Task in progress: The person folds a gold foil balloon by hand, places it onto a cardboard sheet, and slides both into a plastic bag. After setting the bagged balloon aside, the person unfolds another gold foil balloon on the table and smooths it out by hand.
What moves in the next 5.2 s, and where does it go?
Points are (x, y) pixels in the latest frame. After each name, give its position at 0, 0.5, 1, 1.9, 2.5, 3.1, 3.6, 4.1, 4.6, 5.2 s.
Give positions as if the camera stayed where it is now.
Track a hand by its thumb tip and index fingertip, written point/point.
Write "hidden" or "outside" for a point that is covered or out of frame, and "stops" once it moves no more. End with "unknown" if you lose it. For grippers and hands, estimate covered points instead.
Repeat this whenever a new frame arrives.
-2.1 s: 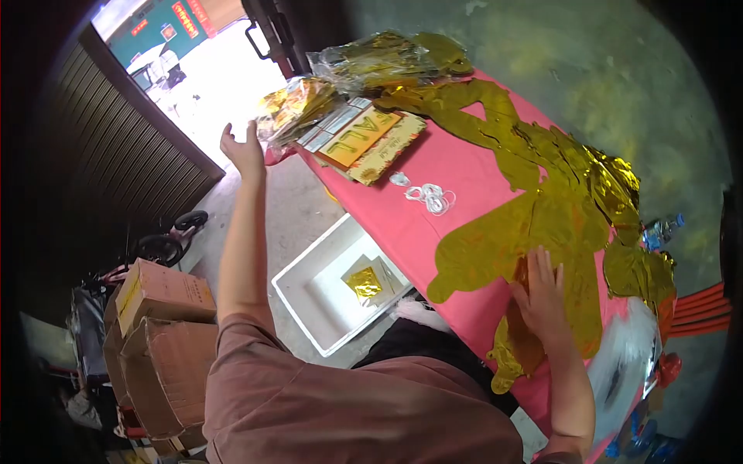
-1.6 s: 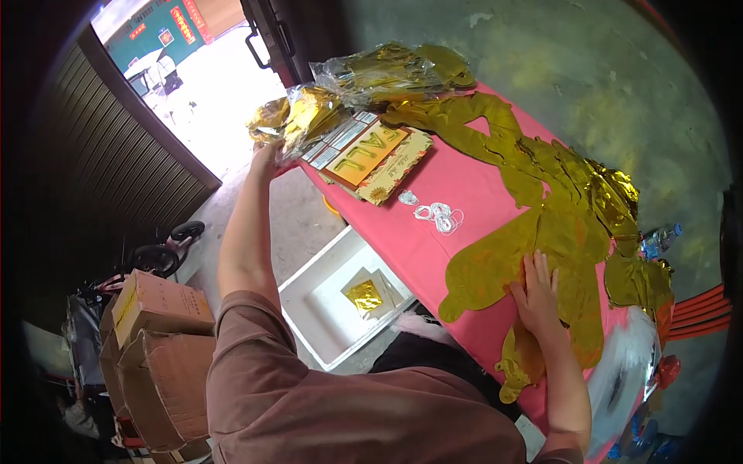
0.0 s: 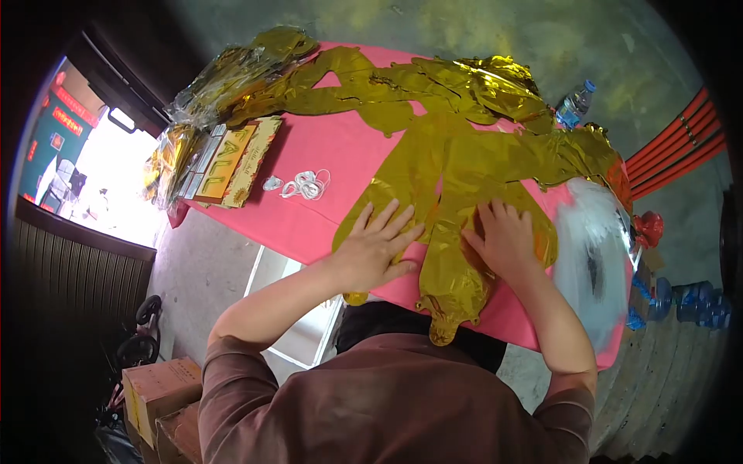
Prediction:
gold foil letter A balloon: (401, 191) (394, 199) (386, 211) (395, 209) (388, 214) (390, 213) (389, 214) (379, 215) (384, 216) (382, 220)
gold foil letter F balloon: (467, 206) (448, 212) (442, 214) (453, 219) (438, 219) (445, 216) stops
left hand: (410, 265)/(419, 223) (400, 249)/(406, 211) (402, 189)/(403, 172) (397, 214)/(409, 182) (381, 231)/(392, 196) (382, 230)/(394, 198) (436, 166)/(441, 153) stops
right hand: (470, 233)/(485, 202) (417, 216)/(431, 176) (410, 235)/(414, 193) (413, 233)/(416, 189) (407, 221)/(414, 179) (408, 225)/(415, 182) (401, 224)/(413, 178) (447, 193)/(450, 181) (536, 167)/(539, 171) (546, 166)/(543, 152)

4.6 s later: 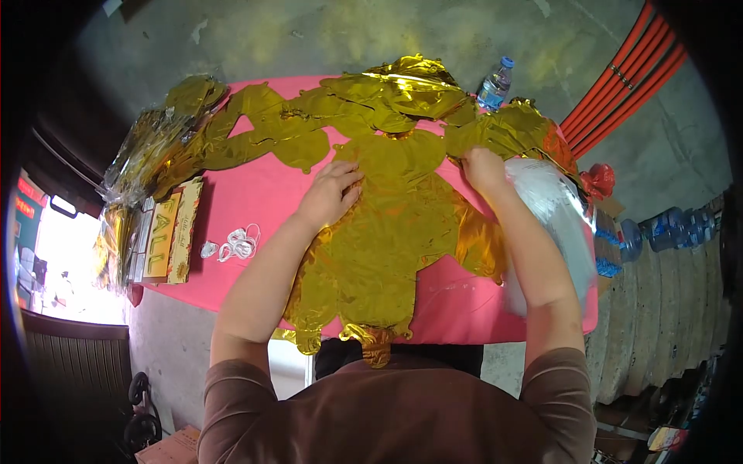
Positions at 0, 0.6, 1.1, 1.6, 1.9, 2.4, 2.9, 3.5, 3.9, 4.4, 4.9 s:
gold foil letter F balloon: (387, 232) (383, 233) (384, 232) (383, 232) (383, 232) (385, 229) (387, 227) (381, 232) (373, 241) hidden hidden
gold foil letter L balloon: (493, 137) (490, 135) (489, 137) (489, 139) (487, 137) (488, 139) (609, 94) (524, 18) (359, 220) (379, 252) (375, 242)
right hand: (465, 161)/(470, 163) (475, 156)/(470, 144) (466, 162)/(470, 163) (466, 153)/(478, 154) (466, 149)/(474, 144) (477, 140)/(475, 141) (661, 66)/(663, 67) outside (397, 252)/(384, 243) (404, 303)/(393, 266) (372, 226)/(381, 178)

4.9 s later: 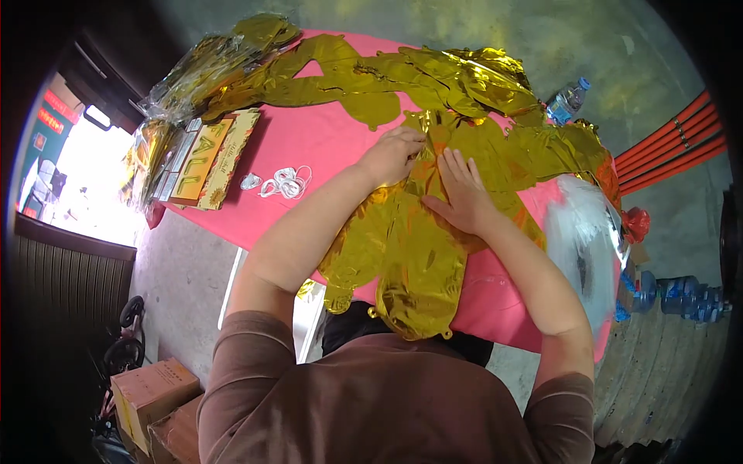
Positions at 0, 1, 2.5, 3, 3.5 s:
gold foil letter A balloon: (369, 220) (366, 224) (363, 261) (359, 257) (367, 217)
gold foil letter L balloon: (435, 215) (448, 191) (442, 216) (442, 206) (442, 200)
left hand: (415, 159)/(421, 148) (420, 160)/(427, 143) (393, 238)/(401, 221) (393, 237)/(404, 211) (398, 159)/(402, 144)
right hand: (428, 199)/(447, 155) (490, 147)/(496, 134) (475, 313)/(467, 279) (442, 294)/(440, 283) (437, 294)/(430, 278)

